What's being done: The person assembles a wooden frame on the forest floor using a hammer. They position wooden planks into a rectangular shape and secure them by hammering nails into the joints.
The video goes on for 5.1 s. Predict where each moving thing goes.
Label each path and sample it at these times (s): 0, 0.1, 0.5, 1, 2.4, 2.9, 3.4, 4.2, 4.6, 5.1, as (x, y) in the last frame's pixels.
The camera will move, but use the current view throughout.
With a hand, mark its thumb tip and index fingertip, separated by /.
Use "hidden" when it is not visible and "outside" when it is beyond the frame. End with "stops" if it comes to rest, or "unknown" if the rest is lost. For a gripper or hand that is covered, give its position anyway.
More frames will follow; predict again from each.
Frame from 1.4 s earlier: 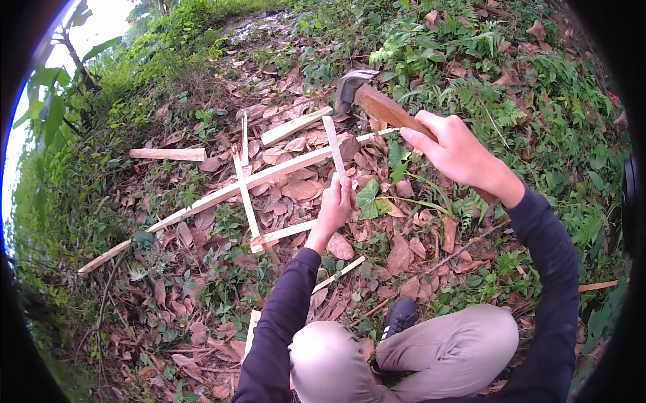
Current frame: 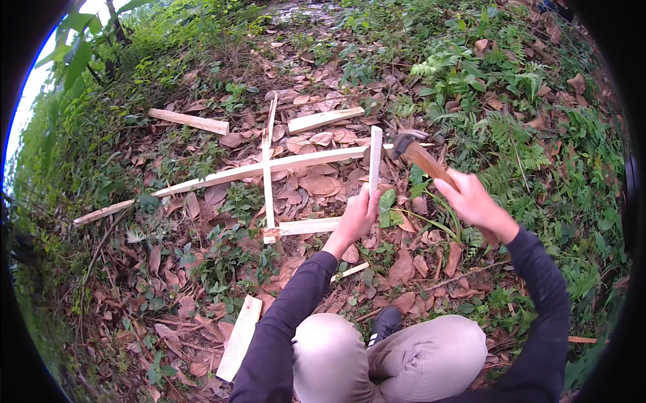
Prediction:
claw hammer with wooden handle: (436, 175) (432, 213) (374, 254) (367, 262) (368, 283) (385, 280) (375, 280) (396, 233) (387, 246) (387, 245)
rectangular wooden frame: (303, 227) (301, 228) (311, 249) (313, 254) (319, 246) stops
short thin wooden slat: (374, 166) (370, 173) (371, 241) (352, 285) (351, 294) (361, 292) (351, 299) (383, 225) (373, 239) (372, 235)
left hand: (375, 191)/(372, 197) (373, 197)/(369, 200) (374, 258)/(372, 254) (359, 295)/(358, 285) (338, 315)/(341, 307) (337, 325)/(341, 322) (335, 331)/(339, 328) (354, 223)/(344, 223) (344, 199)/(338, 193) (342, 194)/(338, 190)
right hand: (433, 186)/(437, 189) (422, 219)/(422, 223) (366, 251)/(364, 252) (352, 270)/(354, 263) (354, 294)/(357, 283) (368, 283)/(372, 277) (357, 290)/(360, 278) (379, 238)/(390, 235) (374, 254)/(385, 251) (375, 250)/(383, 249)

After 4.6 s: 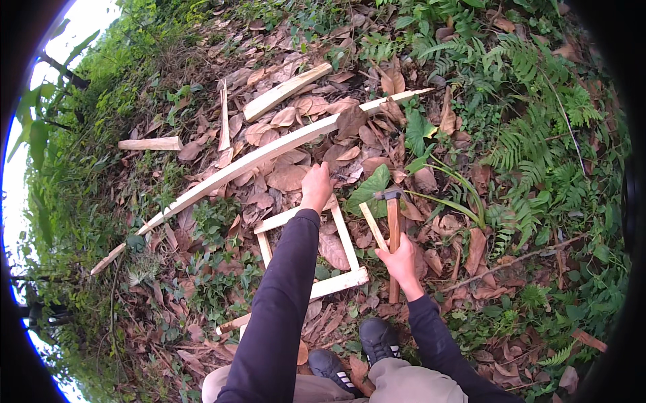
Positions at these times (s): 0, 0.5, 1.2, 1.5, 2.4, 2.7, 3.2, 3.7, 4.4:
claw hammer with wooden handle: (394, 237) (393, 237) (370, 246) (370, 247) (394, 266) (411, 217) (398, 206) (407, 199) (371, 286)
rectangular wooden frame: (315, 250) (315, 250) (315, 250) (315, 250) (316, 265) (308, 235) (311, 222) (310, 195) (300, 202)
short thin wooden slat: (376, 230) (371, 227) (350, 241) (350, 243) (376, 251) (388, 206) (379, 205) (388, 194) (352, 281)
left hand: (334, 181)/(326, 175) (331, 175)/(325, 171) (188, 209)/(192, 211) (185, 306)/(201, 315) (224, 292)/(240, 289) (259, 299)/(249, 300) (297, 284)/(282, 283) (301, 259)/(285, 261) (277, 282)/(285, 286)
right hand: (378, 250)/(392, 242) (378, 246)/(388, 243) (357, 251)/(363, 249) (345, 260)/(370, 246) (367, 269)/(386, 261) (380, 227)/(402, 221) (375, 215)/(382, 195) (388, 212)/(391, 185) (353, 298)/(365, 288)

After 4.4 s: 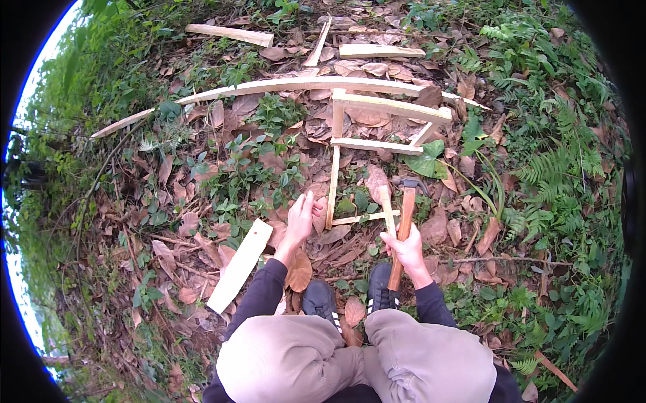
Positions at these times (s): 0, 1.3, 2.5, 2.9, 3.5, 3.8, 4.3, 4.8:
claw hammer with wooden handle: (404, 228) (366, 213) (382, 202) (419, 212) (413, 192) (376, 223) (382, 214) (380, 217)
short thin wooden slat: (390, 217) (364, 223) (381, 218) (405, 223) (398, 200) (404, 207) stops
short thin wooden slat: (363, 218) (363, 218) (357, 224) (378, 228) (348, 223) (355, 232) stops
left hand: (314, 195)/(316, 204) (321, 224)/(319, 221) (334, 218)/(317, 209) (350, 215)/(334, 212) (314, 220)/(295, 216) (328, 223)/(310, 221) (302, 209)/(304, 216) (308, 217)/(310, 214)
right hand: (384, 233)/(396, 229) (365, 228)/(371, 216) (383, 224)/(391, 210) (411, 237)/(422, 225) (407, 206)/(420, 199) (375, 244)/(386, 232) (381, 231)/(391, 223) (379, 235)/(389, 226)

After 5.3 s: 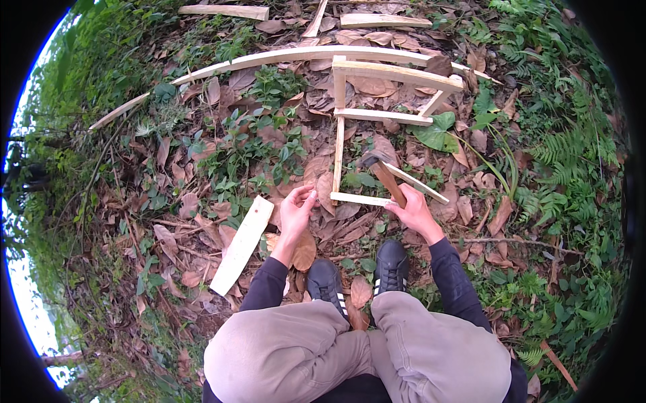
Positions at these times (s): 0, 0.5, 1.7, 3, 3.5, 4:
left hand: (314, 193)/(312, 187) (316, 201)/(311, 191) (329, 202)/(330, 196) (328, 204)/(332, 197) stops

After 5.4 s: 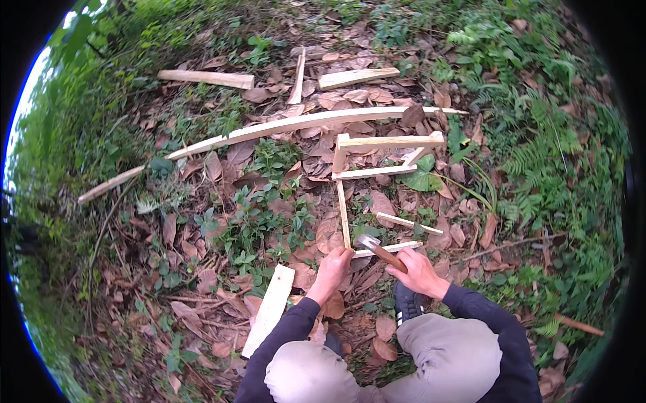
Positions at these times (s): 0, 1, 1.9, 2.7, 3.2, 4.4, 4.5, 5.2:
claw hammer with wooden handle: (389, 258) (376, 237) (375, 236) (373, 237) (385, 246) (380, 259) stops
left hand: (352, 257)/(352, 253) (335, 245)/(334, 242) (345, 253)/(346, 247) stops
right hand: (390, 271)/(400, 261) (373, 254)/(383, 246) (375, 251)/(383, 246) (374, 251)/(382, 246) (382, 256)/(389, 248) (385, 272)/(394, 267) stops

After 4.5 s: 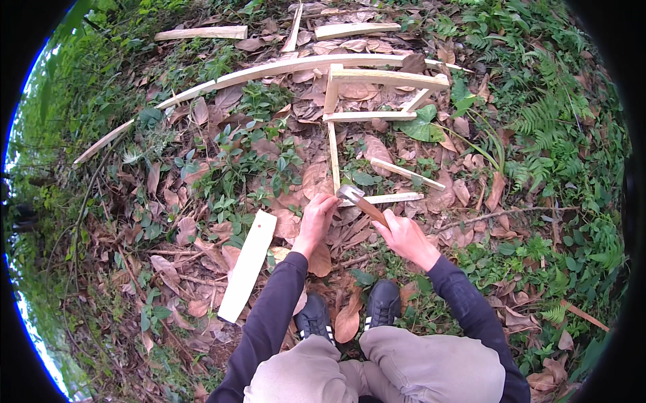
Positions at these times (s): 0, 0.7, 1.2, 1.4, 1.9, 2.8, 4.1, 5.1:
claw hammer with wooden handle: (373, 212) (373, 214) (375, 212) (368, 193) (365, 188) (374, 211) (373, 216) (383, 214)
short thin wooden slat: (382, 199) (383, 196) (381, 192) (380, 191) (381, 202) (383, 195) (382, 191) (381, 186)
right hand: (378, 226)/(389, 221) (377, 225)/(387, 220) (377, 223)/(388, 218) (367, 203)/(376, 194) (364, 204)/(373, 197) (375, 225)/(383, 222) (378, 226)/(387, 222) (382, 225)/(392, 222)

